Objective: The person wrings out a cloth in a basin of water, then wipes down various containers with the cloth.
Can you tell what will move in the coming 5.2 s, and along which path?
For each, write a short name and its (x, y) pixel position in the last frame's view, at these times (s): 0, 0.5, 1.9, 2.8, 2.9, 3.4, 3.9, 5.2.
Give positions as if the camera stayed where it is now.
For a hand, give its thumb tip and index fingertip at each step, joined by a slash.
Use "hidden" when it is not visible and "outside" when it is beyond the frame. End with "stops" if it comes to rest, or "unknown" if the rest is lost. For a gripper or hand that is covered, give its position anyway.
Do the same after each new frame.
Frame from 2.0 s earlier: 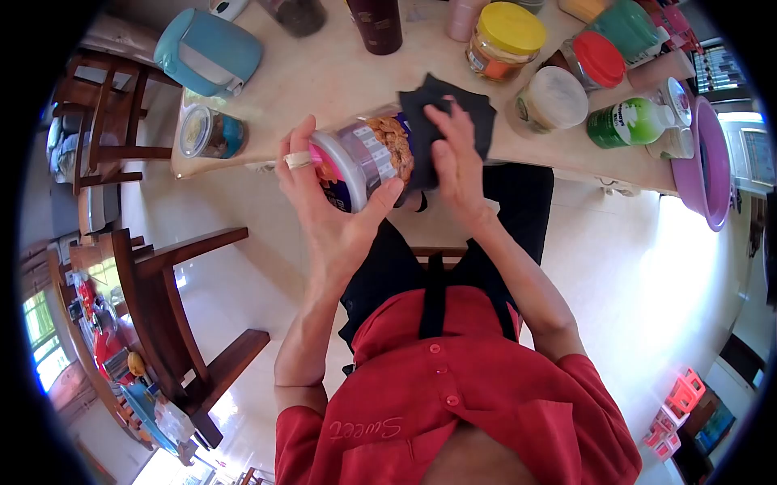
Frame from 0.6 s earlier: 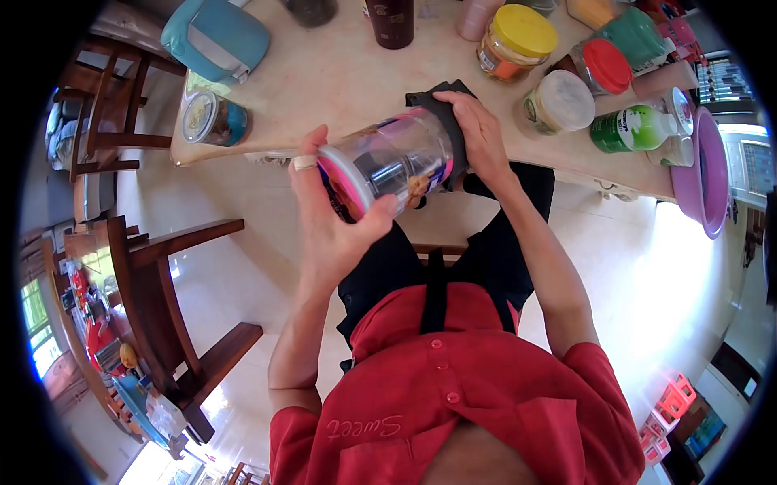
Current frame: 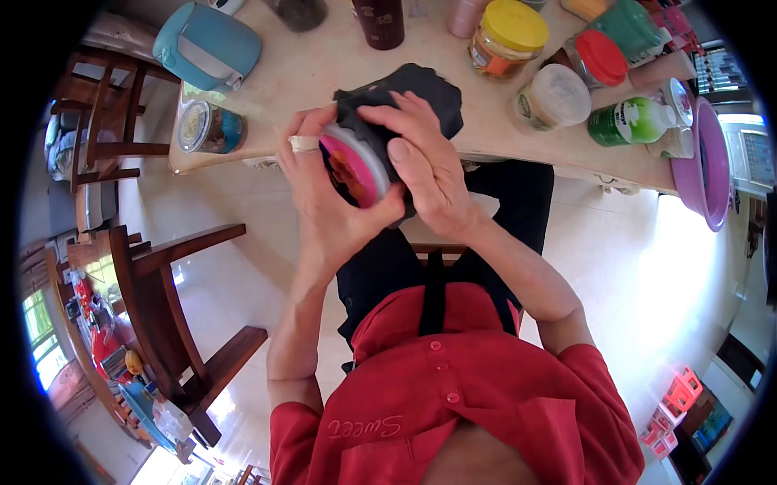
clear plastic snack jar with pink and blue label: (386, 150) (361, 154) (383, 167) (355, 131) (353, 129) (356, 128) (348, 137) (370, 117)
dark gray cloth: (403, 112) (399, 117) (394, 131) (417, 106) (416, 105) (414, 110) (370, 118) (429, 98)
left hand: (393, 184)/(333, 113) (372, 209)/(302, 143) (390, 210)/(326, 140) (362, 165)/(276, 133) (358, 160)/(275, 134) (365, 161)/(285, 140) (320, 163)/(273, 149) (364, 125)/(292, 82)
right hand: (400, 143)/(374, 109) (364, 94)/(362, 98) (365, 153)/(345, 139) (420, 65)/(409, 67) (425, 69)/(414, 64) (401, 117)/(397, 89) (338, 182)/(311, 155) (436, 75)/(423, 75)

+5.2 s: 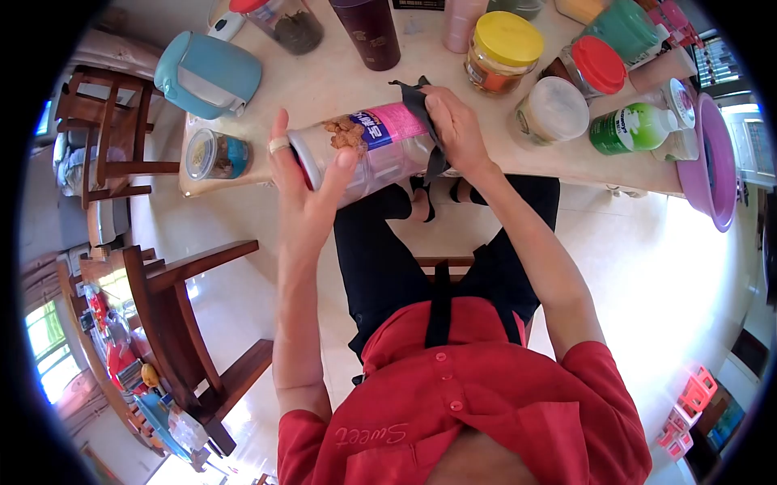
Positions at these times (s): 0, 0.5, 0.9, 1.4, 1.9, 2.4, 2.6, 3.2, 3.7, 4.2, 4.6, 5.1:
clear plastic snack jar with pink and blue label: (367, 147) (386, 159) (365, 157) (365, 149) (371, 156) (374, 138) (364, 146) (353, 159) (391, 161) (377, 175) (359, 173) (339, 177)
dark gray cloth: (425, 121) (404, 136) (410, 141) (426, 122) (407, 133) (413, 130) (421, 129) (396, 134) (427, 148) (434, 153) (389, 156) (373, 133)
left hand: (359, 160)/(289, 115) (395, 181)/(316, 117) (364, 171)/(290, 129) (335, 146)/(279, 128) (376, 156)/(288, 126) (367, 128)/(307, 97) (307, 126)/(288, 107) (300, 145)/(283, 133) (393, 217)/(329, 120) (366, 180)/(303, 135) (377, 193)/(323, 119) (364, 212)/(288, 152)
right hand: (431, 98)/(418, 98) (355, 144)/(332, 124) (374, 116)/(363, 118) (435, 96)/(418, 97) (380, 150)/(370, 114) (394, 107)/(382, 92) (397, 101)/(393, 95) (360, 155)/(347, 121) (418, 130)/(403, 112) (430, 155)/(424, 121) (393, 147)/(367, 117) (350, 109)/(355, 122)

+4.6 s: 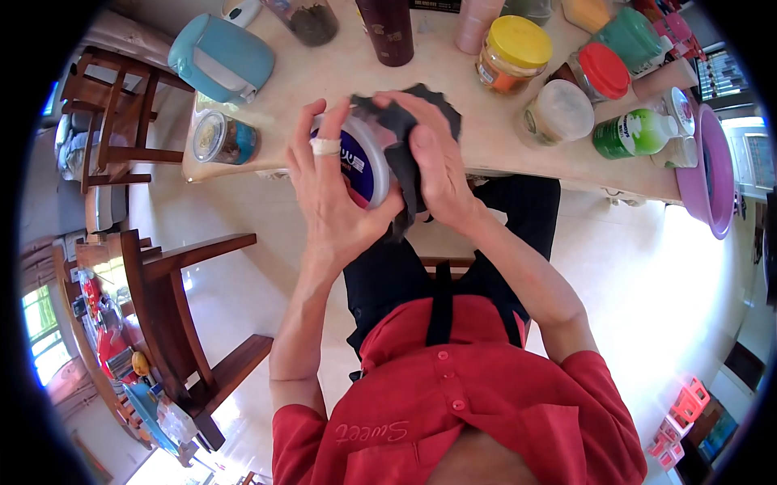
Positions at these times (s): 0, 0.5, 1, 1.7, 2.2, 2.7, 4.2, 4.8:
clear plastic snack jar with pink and blue label: (376, 155) (354, 160) (367, 152) (370, 182) (390, 183) (403, 159) (396, 163) (374, 189)
dark gray cloth: (407, 139) (387, 122) (423, 135) (384, 158) (441, 154) (418, 125) (417, 137) (404, 155)
left hand: (391, 178)/(346, 99) (375, 197)/(306, 130) (364, 195)/(299, 134) (385, 204)/(312, 152) (406, 219)/(352, 160) (425, 191)/(424, 143) (413, 199)/(362, 115) (329, 182)/(306, 178)
right hand: (412, 131)/(387, 102) (367, 96)/(369, 111) (418, 117)/(411, 103) (366, 169)/(352, 142) (447, 136)/(428, 123) (434, 126)/(398, 110) (401, 113)/(394, 124) (379, 161)/(377, 145)

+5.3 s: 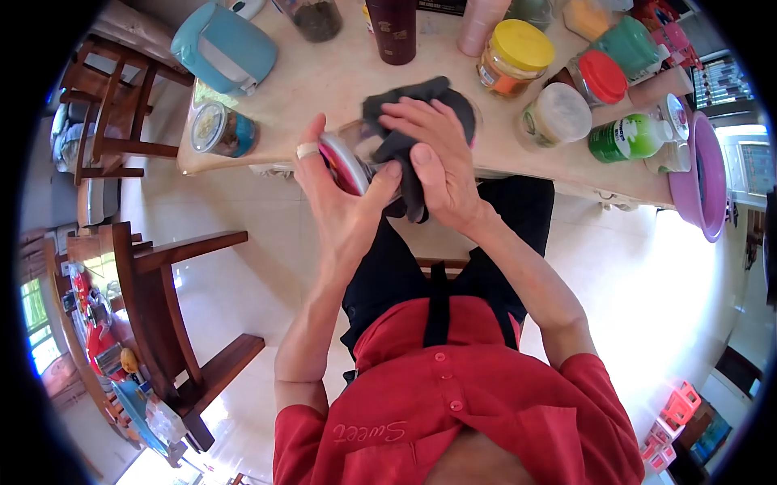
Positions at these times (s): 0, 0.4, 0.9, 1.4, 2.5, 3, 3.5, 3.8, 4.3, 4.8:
clear plastic snack jar with pink and blue label: (382, 145) (392, 141) (399, 130) (394, 143) (375, 148) (369, 158) (368, 155) (391, 148) (372, 144) (333, 71)
dark gray cloth: (415, 136) (398, 129) (445, 107) (421, 122) (433, 112) (394, 137) (399, 127) (440, 118) (436, 120) (426, 91)
left hand: (391, 163)/(317, 122) (399, 164)/(335, 99) (400, 144)/(333, 84) (394, 163)/(327, 103) (348, 160)/(289, 144) (321, 154)/(291, 159) (344, 157)/(298, 141) (394, 182)/(326, 123) (341, 162)/(296, 137) (350, 112)/(239, 39)
right hand: (413, 145)/(396, 120) (396, 125)/(377, 103) (454, 90)/(442, 95) (410, 154)/(387, 121) (443, 94)/(428, 102) (356, 200)/(351, 153) (374, 128)/(368, 109) (439, 88)/(433, 94) (451, 109)/(446, 108) (409, 104)/(411, 22)

